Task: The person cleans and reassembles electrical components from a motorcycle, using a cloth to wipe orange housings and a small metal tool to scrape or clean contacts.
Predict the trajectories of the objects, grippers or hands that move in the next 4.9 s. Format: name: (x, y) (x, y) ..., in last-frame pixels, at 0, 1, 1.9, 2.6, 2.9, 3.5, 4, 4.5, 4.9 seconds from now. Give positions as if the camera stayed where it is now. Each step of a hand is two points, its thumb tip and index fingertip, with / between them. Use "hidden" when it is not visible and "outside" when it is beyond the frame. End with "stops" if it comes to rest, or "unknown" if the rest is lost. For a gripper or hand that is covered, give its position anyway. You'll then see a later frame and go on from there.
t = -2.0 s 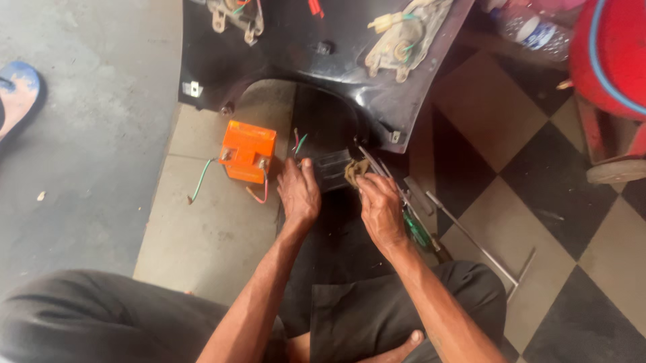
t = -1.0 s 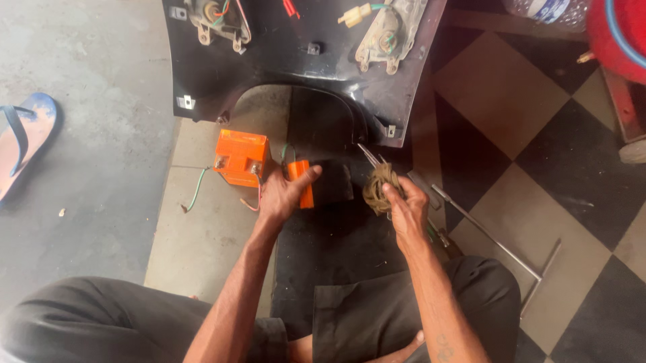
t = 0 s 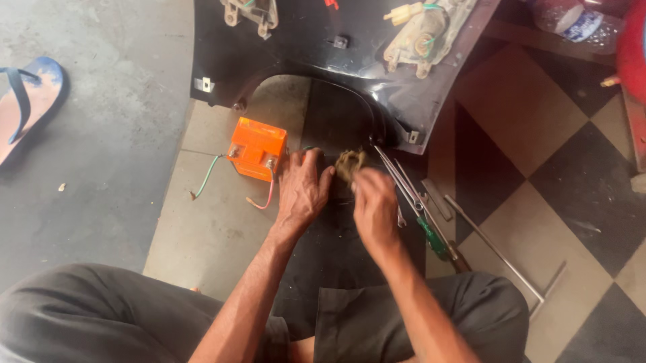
orange and black battery: (331, 182) (333, 181) (334, 180) (334, 175) (340, 175) (372, 161) stops
orange and black battery: (257, 150) (257, 150) (257, 150) (257, 150) (257, 150) (257, 150) (276, 154) (287, 172) (285, 171)
brown cloth rag: (349, 165) (356, 166) (369, 186) (384, 211) (403, 204) (415, 201) (411, 195) (408, 193) (361, 204)
left hand: (331, 170)/(319, 151) (328, 167)/(317, 151) (326, 165)/(315, 150) (347, 190)/(314, 142) (339, 210)/(327, 143) (412, 183)/(407, 125) (301, 154)/(245, 109) (290, 173)/(267, 142) (284, 154)/(264, 136)
right hand: (358, 183)/(355, 171) (355, 181)/(356, 177) (369, 194)/(373, 185) (381, 207)/(386, 198) (406, 196)/(405, 191) (417, 187)/(416, 182) (415, 185)/(414, 180) (412, 186)/(409, 179) (362, 201)/(359, 194)

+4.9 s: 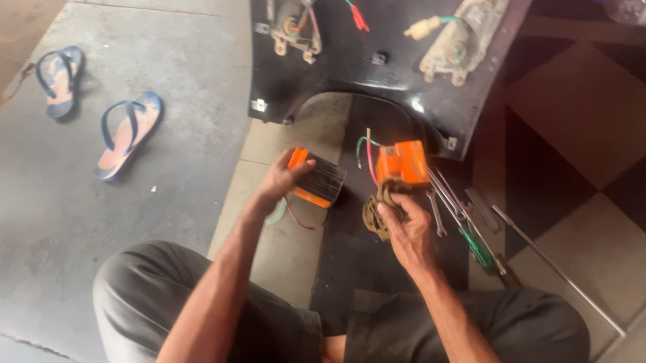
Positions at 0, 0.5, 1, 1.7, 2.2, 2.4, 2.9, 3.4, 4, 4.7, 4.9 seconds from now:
orange and black battery: (316, 178) (329, 183) (325, 179) (330, 178) stops
brown cloth rag: (382, 210) (358, 191) (330, 156) (361, 221) (335, 150) (349, 168) (352, 161) (354, 185) (337, 163) (336, 154) (337, 163)
left hand: (312, 162)/(300, 148) (319, 160)/(308, 163) (316, 158)/(304, 158) stops
right hand: (381, 206)/(381, 200) (357, 199)/(360, 186) (332, 174)/(332, 164) (359, 213)/(361, 201) (342, 157)/(341, 152) (346, 181)/(346, 175) (354, 179)/(352, 164) (355, 176)/(356, 169) (346, 194)/(339, 173) (349, 168)/(341, 155) (348, 192)/(339, 174)

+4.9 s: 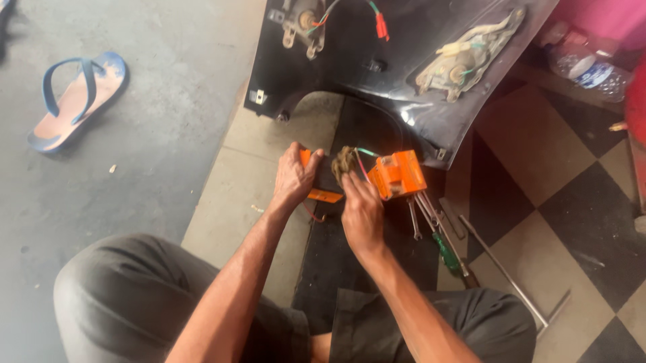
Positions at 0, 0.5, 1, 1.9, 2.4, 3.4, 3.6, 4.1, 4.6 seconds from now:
orange and black battery: (325, 176) (327, 174) (319, 179) (331, 178) (328, 177) (337, 183) (339, 189) (326, 200) (329, 197)
brown cloth rag: (344, 163) (360, 180) (334, 169) (355, 159) (344, 163) (387, 214) (386, 218) (384, 221) (366, 210)
left hand: (320, 151)/(303, 153) (306, 142)/(307, 159) (310, 147)/(311, 151) (311, 145)/(313, 154) (313, 144)/(316, 152) (349, 201)/(338, 162) (342, 217)/(336, 165) (325, 234)/(303, 167) (334, 181)/(313, 160)
right hand: (352, 193)/(345, 174) (367, 183)/(369, 170) (346, 199)/(334, 185) (368, 170)/(366, 158) (352, 184)/(347, 172) (395, 217)/(397, 206) (393, 221)/(395, 209) (388, 225)/(390, 212) (374, 216)/(372, 206)

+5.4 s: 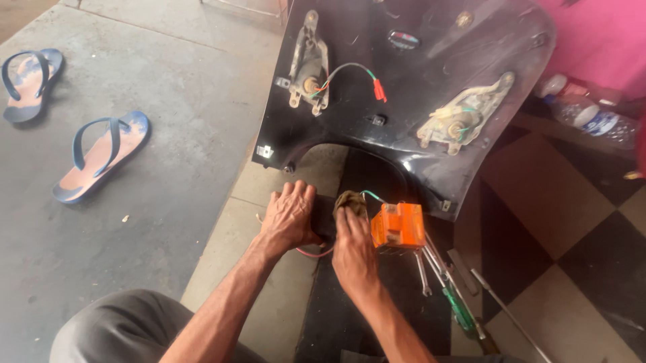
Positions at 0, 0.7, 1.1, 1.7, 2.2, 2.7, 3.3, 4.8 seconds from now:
left hand: (320, 242)/(311, 196) (324, 239)/(313, 195) (323, 237)/(315, 193) (324, 235)/(315, 194) (325, 235)/(315, 195) (325, 236)/(316, 193) (324, 238)/(315, 192) (311, 236)/(303, 184)
right hand: (340, 234)/(342, 210) (344, 229)/(342, 218) (344, 214)/(343, 208) (341, 221)/(344, 209) (345, 230)/(345, 222) (345, 227)/(345, 217) (344, 230)/(344, 221) (340, 213)/(342, 206)

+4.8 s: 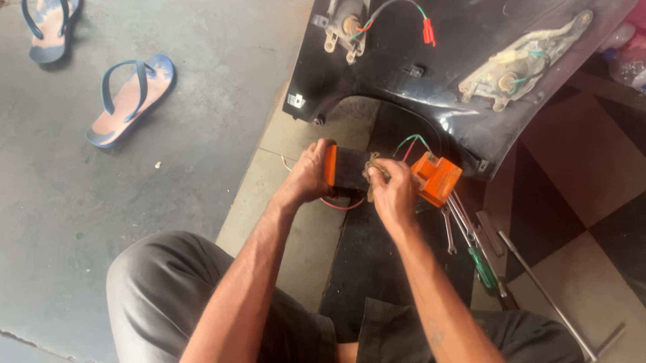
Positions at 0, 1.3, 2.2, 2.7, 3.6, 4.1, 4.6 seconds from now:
orange and black battery: (346, 168) (335, 167) (334, 168) (336, 169) (350, 168) (354, 179) (360, 179)
brown cloth rag: (373, 171) hidden (357, 146) (346, 151) (383, 234) (387, 238) (392, 233)
left hand: (338, 196)/(331, 143) (342, 190)/(327, 145) (342, 189)/(331, 145) (344, 187)/(329, 148) (351, 183)/(323, 147) (362, 197)/(329, 163) (339, 196)/(351, 155)
right hand: (369, 173)/(372, 167) (338, 161)/(331, 151) (338, 159)/(328, 142) (344, 168)/(333, 152) (391, 238)/(393, 219) (398, 248)/(398, 229) (404, 242)/(403, 224)

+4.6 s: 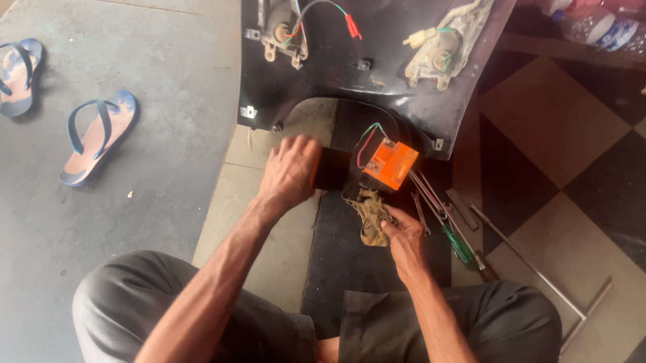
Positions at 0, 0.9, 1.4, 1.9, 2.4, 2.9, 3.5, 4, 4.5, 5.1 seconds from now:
orange and black battery: (327, 168) (322, 172) (313, 168) (315, 166) (312, 170) (312, 169) (312, 164) (300, 163) (313, 164) (311, 165)
brown cloth rag: (371, 217) (368, 220) (328, 147) (353, 200) (338, 173) (336, 174) (346, 206) (293, 120) (353, 192) (321, 143)
left hand: (310, 187)/(315, 147) (318, 198)/(306, 143) (311, 190)/(308, 142) (307, 193)/(305, 148) (304, 195)/(304, 148) (304, 194)/(302, 148) (302, 189)/(301, 142) (303, 186)/(290, 137) (303, 186)/(293, 132) (299, 186)/(294, 133)
right hand: (382, 223)/(381, 207) (374, 222)/(374, 205) (335, 160)/(330, 143) (359, 197)/(359, 183) (341, 181)/(339, 169) (340, 179)/(337, 169) (346, 198)/(344, 189) (304, 143)/(297, 130) (361, 188)/(355, 174) (327, 153)/(319, 140)

